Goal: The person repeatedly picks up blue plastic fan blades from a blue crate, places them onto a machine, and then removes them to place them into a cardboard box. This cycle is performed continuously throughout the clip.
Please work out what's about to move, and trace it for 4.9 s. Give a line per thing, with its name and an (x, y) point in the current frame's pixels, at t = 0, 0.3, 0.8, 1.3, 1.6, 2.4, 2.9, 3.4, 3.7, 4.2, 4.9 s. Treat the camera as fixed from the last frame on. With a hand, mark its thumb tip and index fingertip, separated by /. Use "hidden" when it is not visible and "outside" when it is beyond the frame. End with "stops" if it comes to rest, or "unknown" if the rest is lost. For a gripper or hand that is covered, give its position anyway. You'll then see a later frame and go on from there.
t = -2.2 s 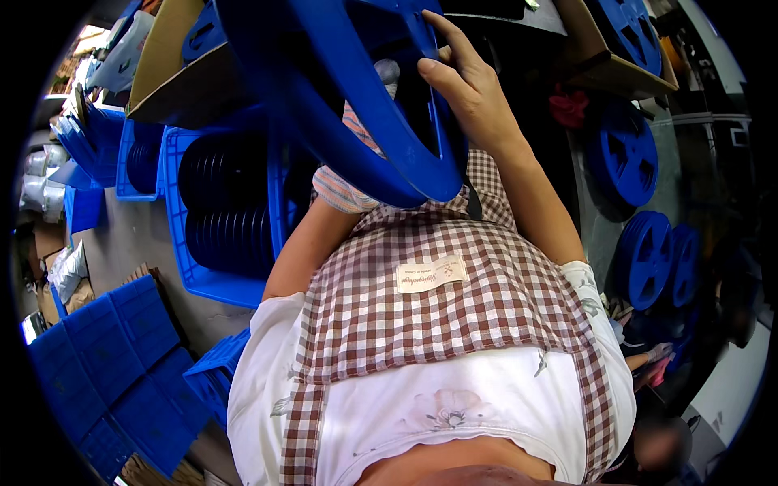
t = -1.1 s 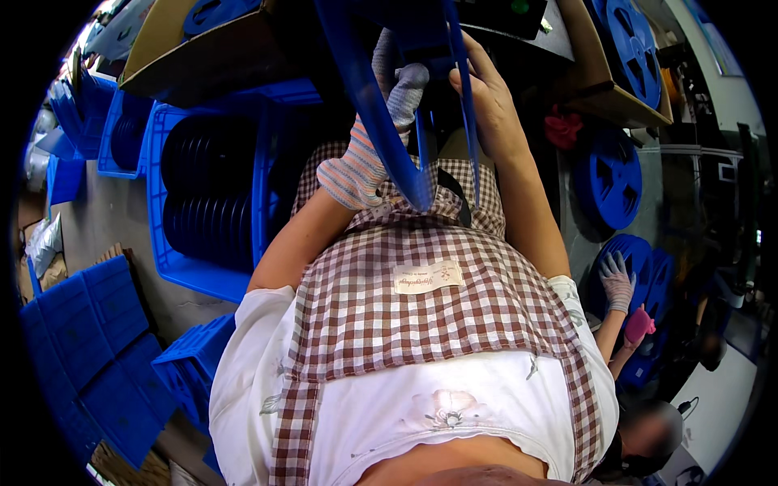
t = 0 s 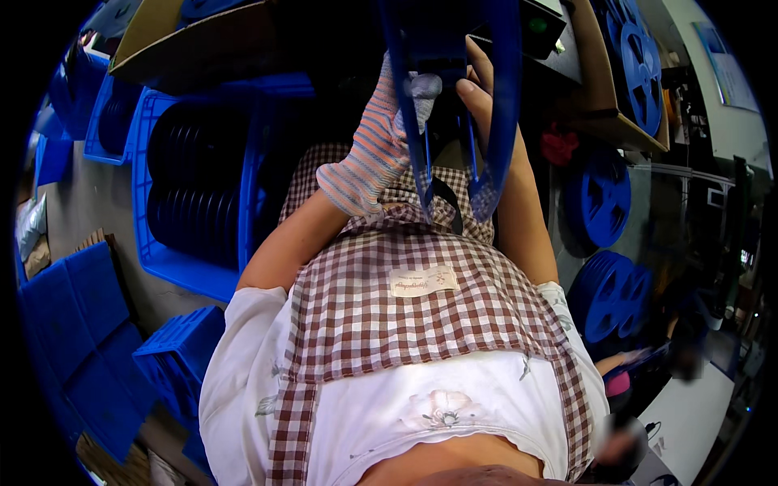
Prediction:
blue plastic reel: (440, 49) (430, 28) outside outside outside outside outside outside hidden outside (131, 173)
blue plastic reel half: (602, 197) (602, 197) (602, 197) (602, 197) (602, 197) (602, 197) (641, 219) (659, 232) (739, 298) hidden hidden
left hand: (399, 70)/(418, 65) (453, 65)/(448, 29) unknown
right hand: (450, 81)/(457, 34) (484, 67)/(501, 7) outside unknown

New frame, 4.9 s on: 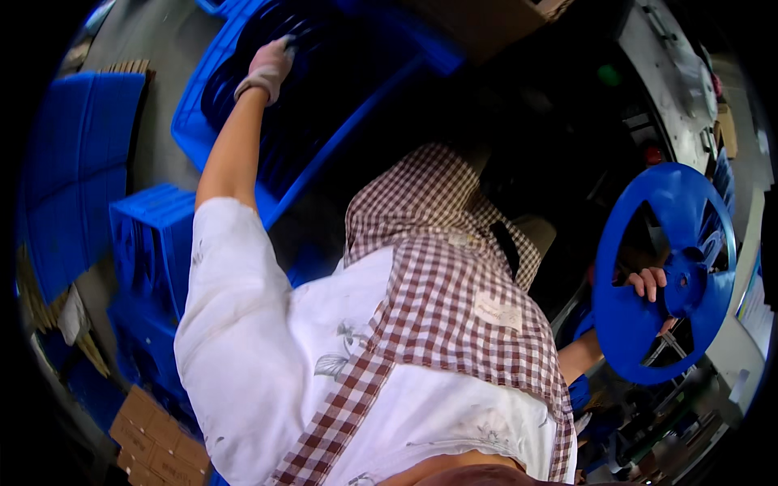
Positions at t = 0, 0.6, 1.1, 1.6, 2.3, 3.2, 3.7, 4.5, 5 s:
blue plastic reel half: (678, 277) (688, 338) (688, 314) (611, 132) (605, 143) (601, 137) (593, 133) (701, 40) hidden
blue plastic reel half: hidden outside outside (606, 150) (538, 49) (530, 77) (527, 79) (677, 41) (687, 33)
left hand: (286, 51)/(289, 35) outside unknown
right hand: (670, 323)/(669, 277) (662, 382)/(684, 328) (667, 369)/(679, 303) (633, 173)/(597, 125) (616, 146)/(635, 114) (600, 136)/(611, 102) (597, 142)/(613, 103) unknown

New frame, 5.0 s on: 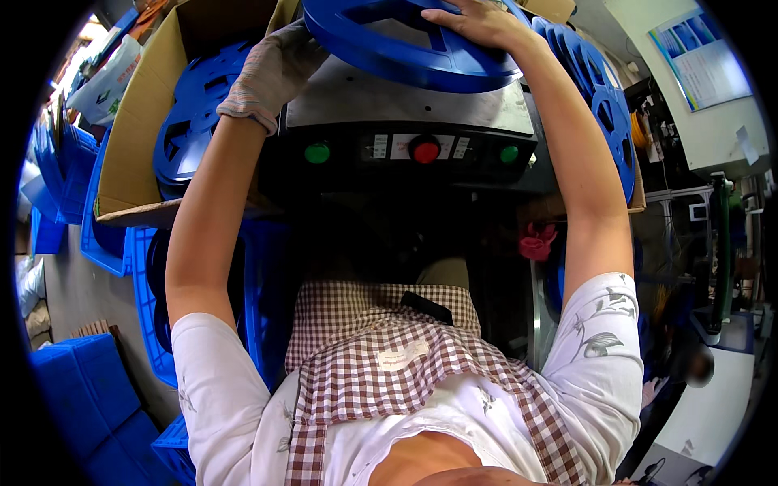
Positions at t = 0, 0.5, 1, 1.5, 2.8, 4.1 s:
blue plastic reel half: (416, 19) (411, 23) (411, 23) (411, 23) (80, 276) hidden
blue plastic reel half: (413, 44) (407, 46) (407, 46) (407, 46) (91, 286) hidden
blue plastic reel half: (548, 254) (548, 254) (558, 260) (563, 263) (574, 196) (589, 175)
left hand: (311, 48)/(324, 32) (299, 147)/(279, 107) (251, 147)/(244, 122) (264, 140)/(269, 117) (53, 245)/(54, 229) (222, 111)/(204, 94)
right hand: (423, 13)/outside (500, 147)/(524, 125) (547, 206)/(549, 198) (561, 238)/(576, 239) (609, 254)/(576, 230) (622, 219)/(561, 182)

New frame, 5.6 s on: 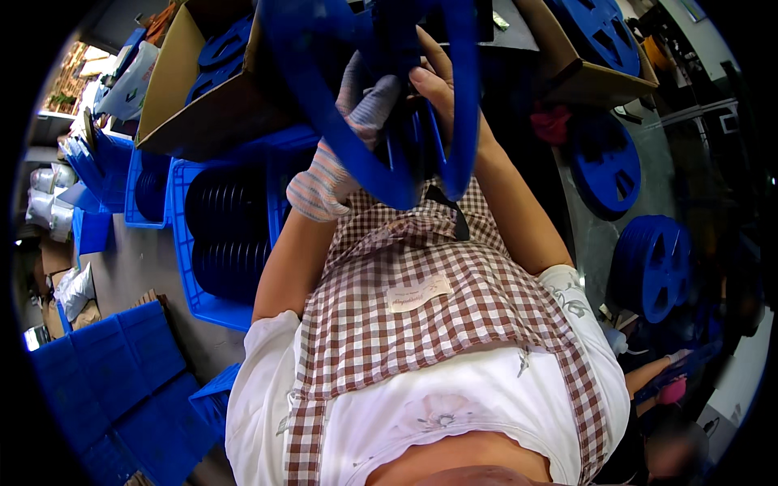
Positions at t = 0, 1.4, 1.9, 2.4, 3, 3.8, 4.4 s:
blue plastic reel half: (447, 55) (404, 81) (418, 75) (389, 30) outside outside outside
blue plastic reel half: (340, 61) (325, 96) (340, 94) (352, 61) outside outside outside
blue plastic reel half: (608, 166) (608, 166) (608, 166) (608, 166) (608, 166) (608, 166) (649, 166)
left hand: (392, 82)/(381, 51) (372, 100)/(337, 66) (371, 100)/(350, 60) (314, 74)/(339, 54) outside (294, 63)/(245, 31) (219, 85)/(204, 63)
right hand: (410, 75)/(411, 27) (383, 90)/(388, 46) (387, 91)/(395, 47) (433, 48)/outside unknown

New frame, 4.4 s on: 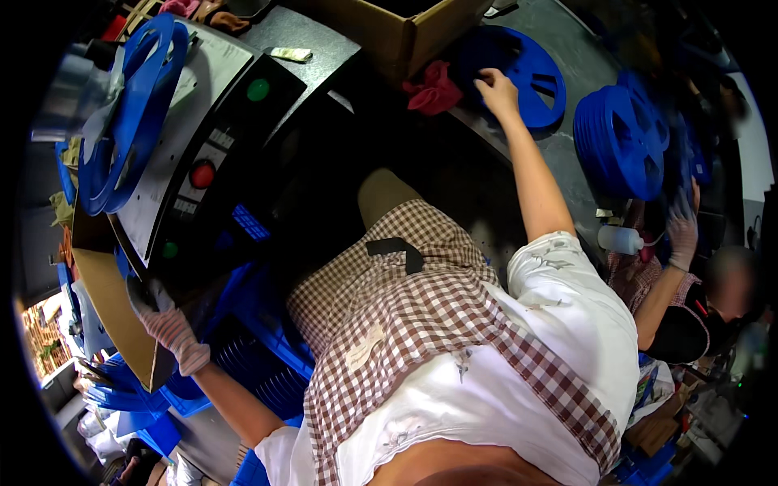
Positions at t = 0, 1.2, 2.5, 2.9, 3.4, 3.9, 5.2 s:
blue plastic reel half: (124, 109) (124, 109) (209, 464) (237, 414) hidden hidden hidden
blue plastic reel half: (142, 122) (142, 122) (219, 460) (246, 406) hidden hidden hidden
blue plastic reel half: (513, 79) (416, 111) (318, 266) (273, 316) (267, 291) (484, 180) (153, 355)
blue plastic reel half: hidden hidden hidden hidden hidden (121, 329) (186, 282)
left hand: (154, 285)/(132, 277) (412, 280)/(410, 236) (179, 470)/(172, 462) (217, 401)/(209, 398) (216, 401)/(204, 400) (97, 317)/(81, 310) (234, 378)/(180, 329)
right hand: (471, 77)/(476, 69) (425, 191)/(397, 164) (402, 234)/(349, 241) (356, 243)/(316, 250) (367, 244)/(313, 244) (473, 240)/(364, 212) (215, 241)/(188, 288)

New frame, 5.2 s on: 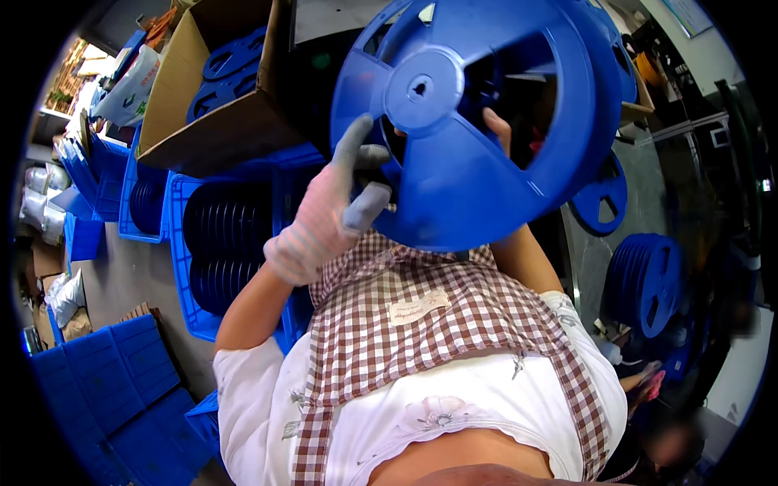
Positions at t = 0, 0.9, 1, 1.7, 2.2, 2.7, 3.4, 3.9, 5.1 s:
blue plastic reel half: (498, 91) (394, 130) (386, 131) (403, 119) (416, 101) (435, 89) (380, 35) outside outside
blue plastic reel half: (444, 103) (315, 136) (315, 140) (337, 134) (351, 120) (372, 115) (346, 72) outside outside
left hand: (394, 190)/(370, 124) (355, 153)/(346, 117) (367, 161)/(344, 117) (367, 135)/(346, 109) (366, 134)/(369, 120) (382, 136)/(351, 92) (325, 67)/(338, 43) outside (291, 12)/outside
right hand: (491, 110)/(413, 110) (394, 129)/(401, 85) (385, 131)/(388, 89) (388, 126)/(388, 86) (393, 122)/(393, 83) (399, 120)/(396, 83) (432, 53)/outside outside outside

